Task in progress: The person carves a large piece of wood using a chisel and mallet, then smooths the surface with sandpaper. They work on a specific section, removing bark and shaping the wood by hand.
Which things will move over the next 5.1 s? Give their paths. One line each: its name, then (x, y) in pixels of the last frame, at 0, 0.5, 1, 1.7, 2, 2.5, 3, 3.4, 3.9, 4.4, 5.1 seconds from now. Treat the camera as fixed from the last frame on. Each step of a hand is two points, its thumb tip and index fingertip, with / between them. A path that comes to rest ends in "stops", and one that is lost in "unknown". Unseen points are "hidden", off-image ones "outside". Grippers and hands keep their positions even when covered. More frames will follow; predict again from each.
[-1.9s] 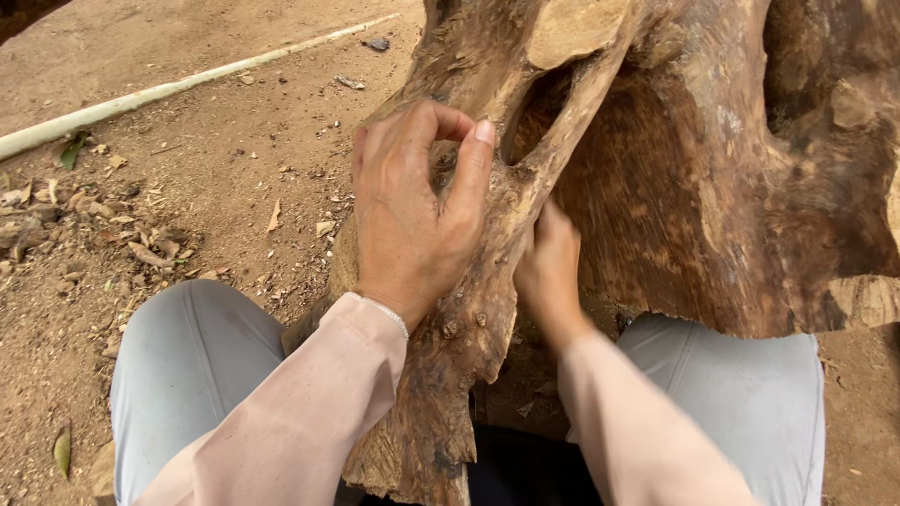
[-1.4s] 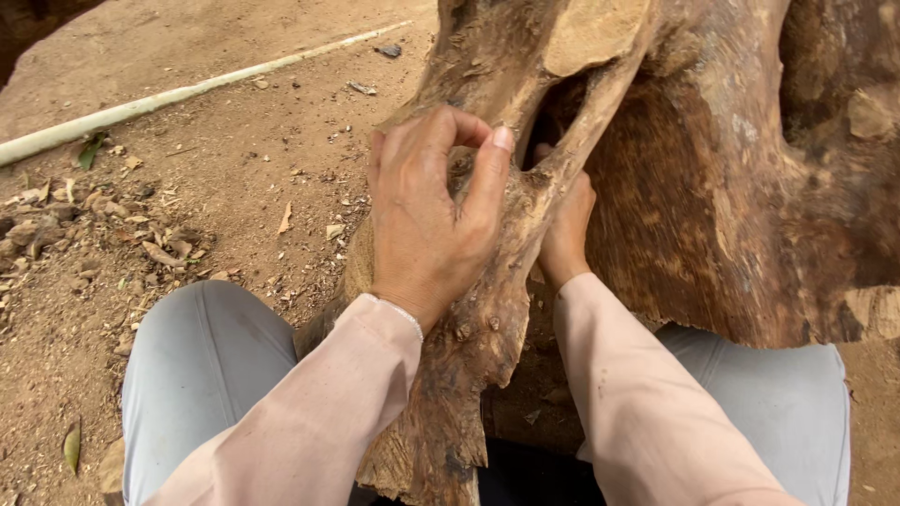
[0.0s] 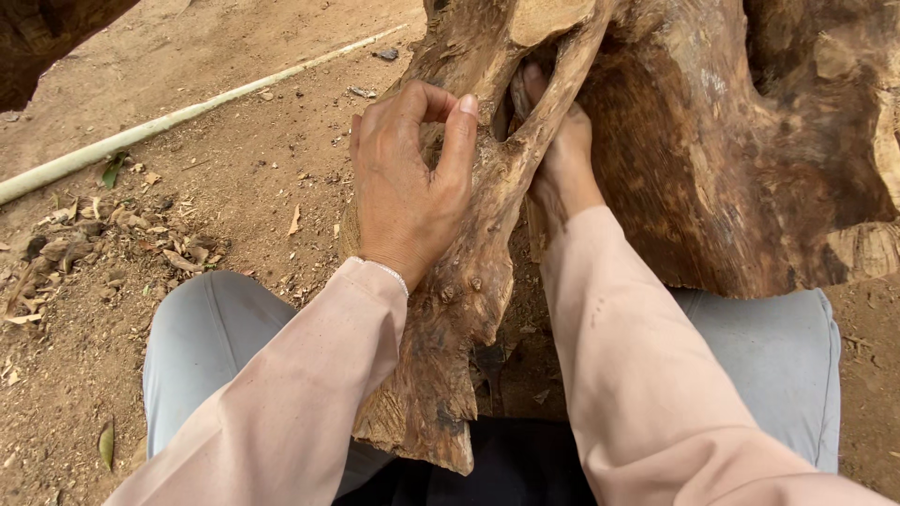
round sandpaper disc: (525, 98) (522, 115) (520, 124) (520, 119) (525, 106) (546, 160) (534, 139) (533, 115) (547, 109) (542, 149) (527, 136)
right hand: (539, 86)/(533, 108) (517, 120)/(516, 127) (522, 118)/(524, 112) (515, 125)/(528, 110) (533, 130)/(534, 109) (518, 161)/(531, 153) (520, 127)/(536, 99) (529, 124)/(541, 95) (533, 123)/(555, 118) (527, 151)/(543, 118) (528, 137)/(545, 109)

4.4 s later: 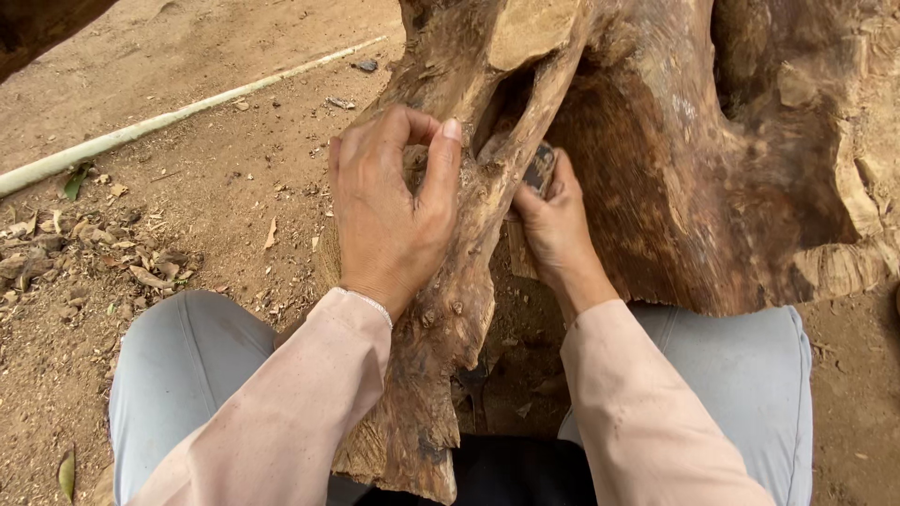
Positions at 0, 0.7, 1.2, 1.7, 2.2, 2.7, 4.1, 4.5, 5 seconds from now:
round sandpaper disc: (520, 164) (505, 152) (508, 131) (508, 115) (504, 118) (505, 142) (535, 13) (544, 38) outside
left hand: (451, 133)/(441, 154) (449, 131)/(442, 154) (446, 129)/(440, 157) (441, 127)/(439, 155) (443, 127)/(437, 153) (448, 123)/(441, 144) (486, 139)/(453, 76) (485, 140)/(448, 68) (482, 139)/(448, 69)
right hand: (506, 166)/(521, 135) (506, 153)/(523, 126) (513, 125)/(518, 119) (530, 117)/(522, 120) (521, 114)/(518, 109) (514, 144)/(516, 142) outside (549, 5)/outside outside

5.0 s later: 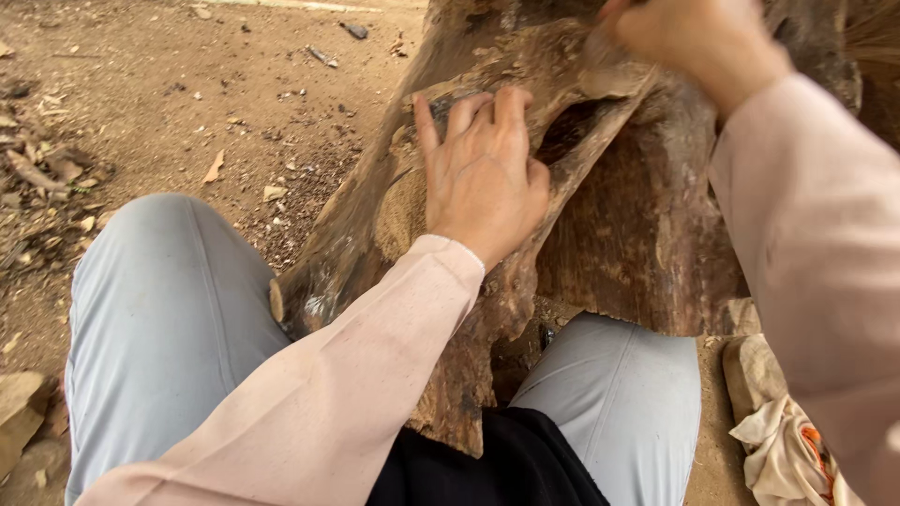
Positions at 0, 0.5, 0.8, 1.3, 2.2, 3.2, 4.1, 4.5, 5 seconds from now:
round sandpaper disc: (607, 59) (616, 56) (626, 38) (580, 94) (618, 63) (607, 63) (585, 98) (596, 88) (587, 72)
right hand: (611, 35)/(598, 28) (638, 29)/(627, 25) (605, 46)/(598, 44) (593, 51)/(587, 49) (627, 18)/(629, 29) (600, 33)/(591, 36) (605, 55)/(592, 64) (591, 76)/(588, 72) (603, 45)/(595, 45)

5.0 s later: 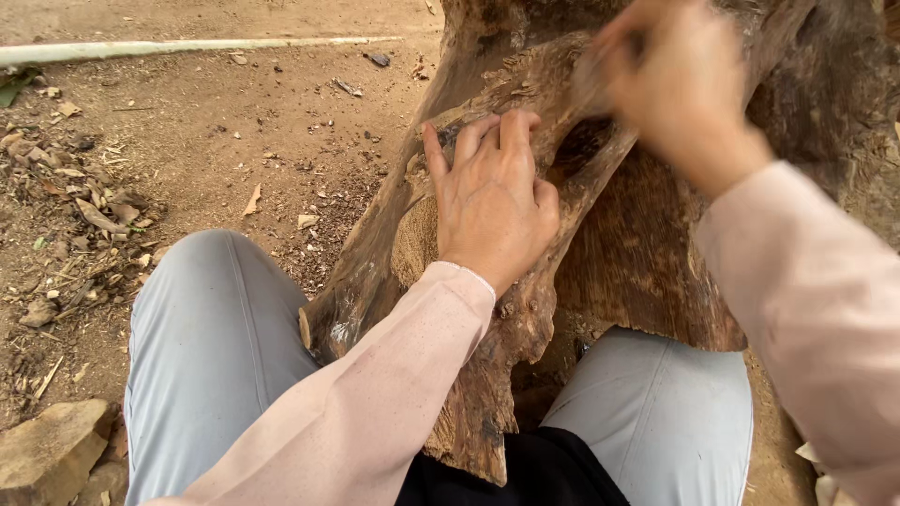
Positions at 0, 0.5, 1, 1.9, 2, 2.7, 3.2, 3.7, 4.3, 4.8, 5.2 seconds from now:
round sandpaper disc: (602, 76) (607, 107) (582, 198) (552, 163) (546, 173) (578, 159) (544, 149) (606, 94) (525, 143) (532, 134) (609, 149)
left hand: (532, 186)/(528, 120) (529, 183)/(524, 121) (526, 203)/(554, 190) (545, 153)/(547, 153) (529, 167)/(532, 163) (556, 152)/(560, 146) (498, 121)/(520, 98) (454, 125)/(489, 94) (421, 96)/(457, 44) (429, 135)/(456, 86) (429, 142)/(450, 92)
right hand: (616, 47)/(607, 47) (627, 64)/(614, 65) (599, 234)/(594, 170) (560, 164)/(573, 163) (556, 181)/(564, 176) (578, 181)/(588, 173) (560, 149)/(580, 132) (567, 127)/(576, 99) (530, 138)/(526, 109) (517, 144)/(520, 112) (625, 132)/(654, 119)

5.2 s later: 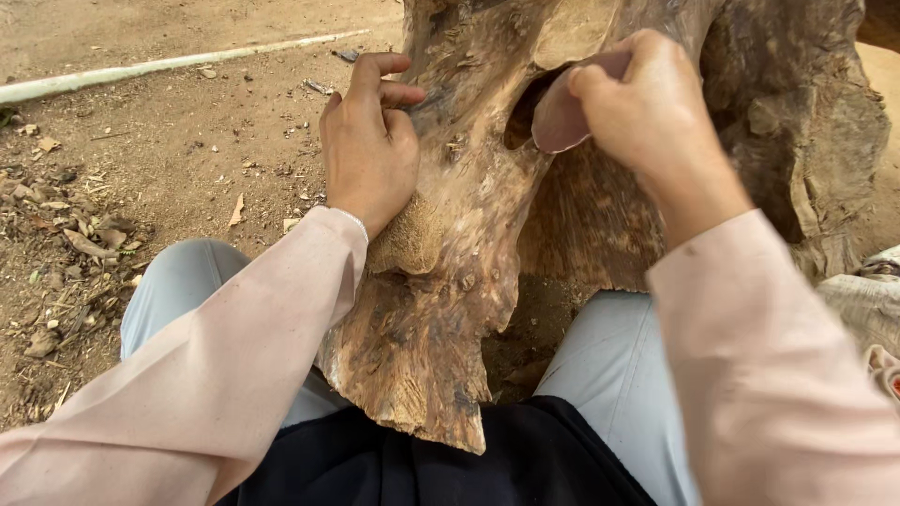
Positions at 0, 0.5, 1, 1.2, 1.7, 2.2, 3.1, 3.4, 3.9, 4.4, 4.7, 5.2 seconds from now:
round sandpaper disc: (574, 107) (560, 77) (506, 109) (558, 55) (534, 92) (506, 181) (521, 166) (530, 137) (513, 182) (512, 177) (541, 119) (504, 146)
left hand: (387, 122)/(400, 67) (389, 122)/(402, 65) (384, 120)/(405, 63) (382, 120)/(400, 66) (380, 119)/(398, 63) (401, 127)/(413, 69) (413, 161)/(414, 117) (414, 164)/(419, 121) stops
right hand: (586, 86)/(616, 70) (563, 84)/(592, 70) (505, 118)/(530, 113) (518, 90)/(529, 73) (523, 117)/(499, 100) (475, 195)/(502, 166) (482, 182)/(520, 166) (483, 163)/(525, 157) (483, 177)/(514, 156) (485, 156)/(530, 144) (536, 151)/(546, 113) (518, 161)/(512, 137)

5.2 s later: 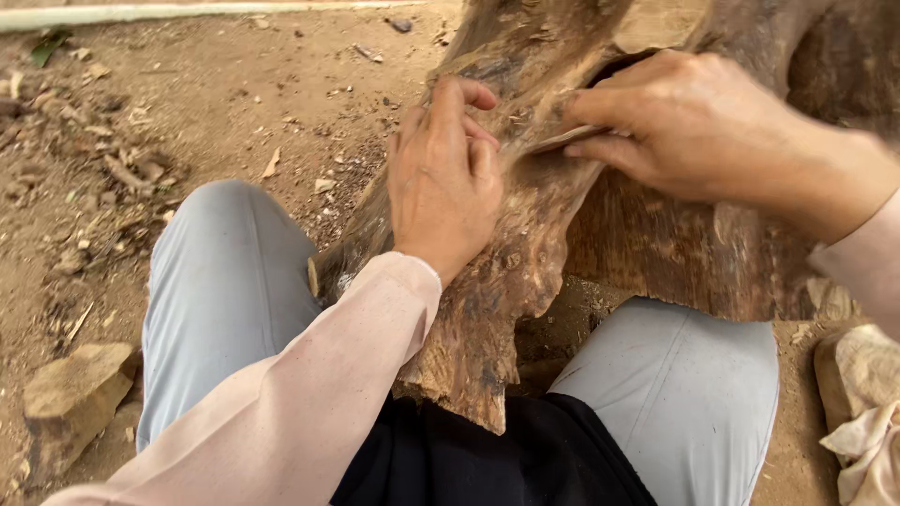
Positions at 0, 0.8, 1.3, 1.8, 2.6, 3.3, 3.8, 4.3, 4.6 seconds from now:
round sandpaper disc: (565, 139) (592, 89) (600, 144) (592, 165) (564, 197) (596, 142) (579, 164) (559, 179) (566, 169)
right hand: (578, 157)/(575, 130) (585, 122)/(568, 82) (563, 162)/(579, 152) (569, 158)/(582, 149) (551, 165)/(568, 166) (565, 154)/(580, 143) (550, 150)/(569, 147) (553, 157)/(567, 155) (567, 152)/(578, 152)

